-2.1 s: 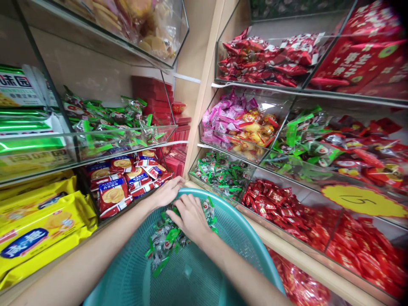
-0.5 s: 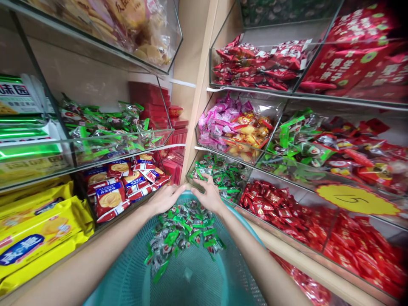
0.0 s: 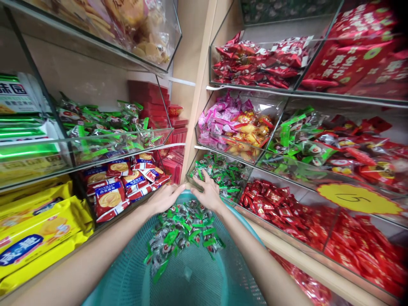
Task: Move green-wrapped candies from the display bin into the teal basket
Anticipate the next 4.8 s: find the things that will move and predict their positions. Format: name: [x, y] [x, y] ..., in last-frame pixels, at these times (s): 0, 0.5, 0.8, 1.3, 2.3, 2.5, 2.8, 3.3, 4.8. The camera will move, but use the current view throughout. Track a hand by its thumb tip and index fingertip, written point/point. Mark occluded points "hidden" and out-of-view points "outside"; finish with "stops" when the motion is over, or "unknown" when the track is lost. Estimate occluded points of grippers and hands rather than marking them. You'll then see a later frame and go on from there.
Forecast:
green-wrapped candy: [200, 174] [199, 177] [190, 195] [182, 204] hidden hidden hidden hidden hidden
green-wrapped candy: hidden hidden hidden hidden hidden [206, 174] [212, 175] [192, 219] [178, 213]
right hand: [191, 190]/[192, 178] [196, 186]/[192, 187] [188, 200]/[187, 208] [182, 213]/[182, 215] [204, 179]/[207, 171] [203, 177]/[204, 172] [215, 173]/[215, 170] [195, 207]/[198, 207] [184, 227]/[178, 225]

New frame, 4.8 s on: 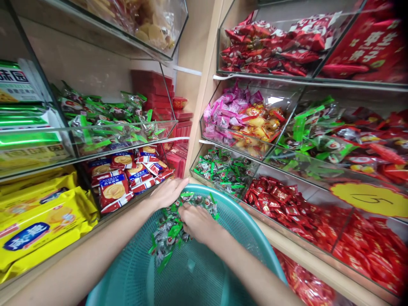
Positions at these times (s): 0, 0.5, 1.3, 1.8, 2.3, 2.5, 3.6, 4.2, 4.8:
green-wrapped candy: hidden hidden hidden [213, 173] [202, 197] [194, 205] [186, 210] hidden hidden
left hand: [189, 180]/[186, 190] [189, 180]/[190, 189] [189, 181]/[187, 189] [193, 195]/[189, 184] stops
right hand: [187, 221]/[181, 218] [181, 225]/[180, 217] [201, 184]/[205, 175] [217, 174]/[216, 173] [208, 188]/[212, 186] [200, 207]/[198, 201] [194, 226]/[188, 216] [204, 181]/[207, 173] [206, 180]/[206, 174]

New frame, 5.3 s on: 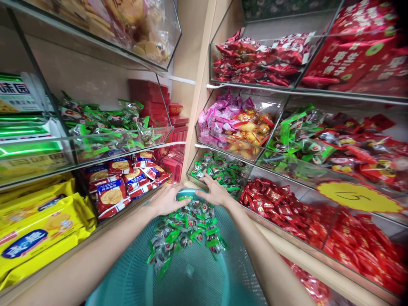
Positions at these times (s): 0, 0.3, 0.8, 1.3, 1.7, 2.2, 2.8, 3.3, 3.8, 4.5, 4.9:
green-wrapped candy: hidden hidden [201, 174] [205, 173] [199, 196] [188, 206] hidden hidden hidden hidden hidden
left hand: [190, 199]/[188, 188] [190, 199]/[188, 188] [188, 196]/[187, 191] [189, 194]/[187, 188] [186, 188]/[186, 191] stops
right hand: [196, 193]/[198, 179] [195, 190]/[202, 171] [199, 178]/[202, 173] [205, 174]/[208, 172] [199, 197]/[200, 191] [190, 215]/[190, 211] [188, 223]/[188, 210] [207, 185]/[207, 180] [210, 162]/[219, 154] [214, 176]/[218, 169] [223, 165]/[233, 162]

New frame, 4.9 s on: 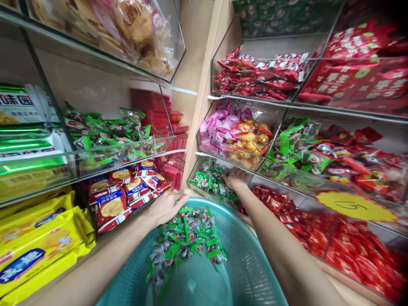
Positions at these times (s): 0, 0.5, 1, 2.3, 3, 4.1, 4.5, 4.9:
teal plastic basket: [191, 270] [188, 276] stops
green-wrapped candy: hidden [221, 181] [220, 190] [196, 212] hidden hidden hidden hidden
green-wrapped candy: hidden hidden hidden [216, 256] [216, 256] [187, 279] [185, 264] [190, 267]
right hand: [223, 173]/[233, 169] [222, 177]/[229, 177] [220, 192]/[224, 187] [201, 213]/[196, 212] [233, 193]/[227, 182] [193, 291]/[188, 273] [192, 276]/[189, 266] [203, 305]/[202, 301]

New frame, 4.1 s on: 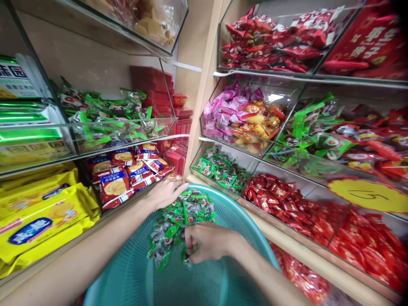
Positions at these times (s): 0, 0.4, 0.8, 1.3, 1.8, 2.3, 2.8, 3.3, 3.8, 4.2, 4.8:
green-wrapped candy: [187, 254] [186, 242] stops
green-wrapped candy: hidden hidden hidden hidden hidden [214, 237] [214, 237] [214, 237] [213, 239] [211, 237] [200, 263]
right hand: [191, 264]/[188, 249] [192, 252]/[189, 244] [201, 277]/[200, 274] [201, 286]/[190, 268] [198, 286]/[184, 259] [215, 187]/[217, 185] [217, 187]/[218, 178] [221, 184]/[217, 180] [211, 227]/[210, 227] [210, 223]/[207, 222] [200, 246]/[209, 248]

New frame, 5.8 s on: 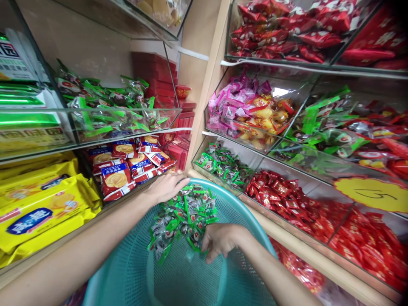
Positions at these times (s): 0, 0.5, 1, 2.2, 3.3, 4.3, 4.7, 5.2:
green-wrapped candy: [203, 250] [206, 251] hidden [210, 232] [207, 230] [214, 232] stops
right hand: [206, 271]/[201, 257] [214, 246]/[214, 248] unknown

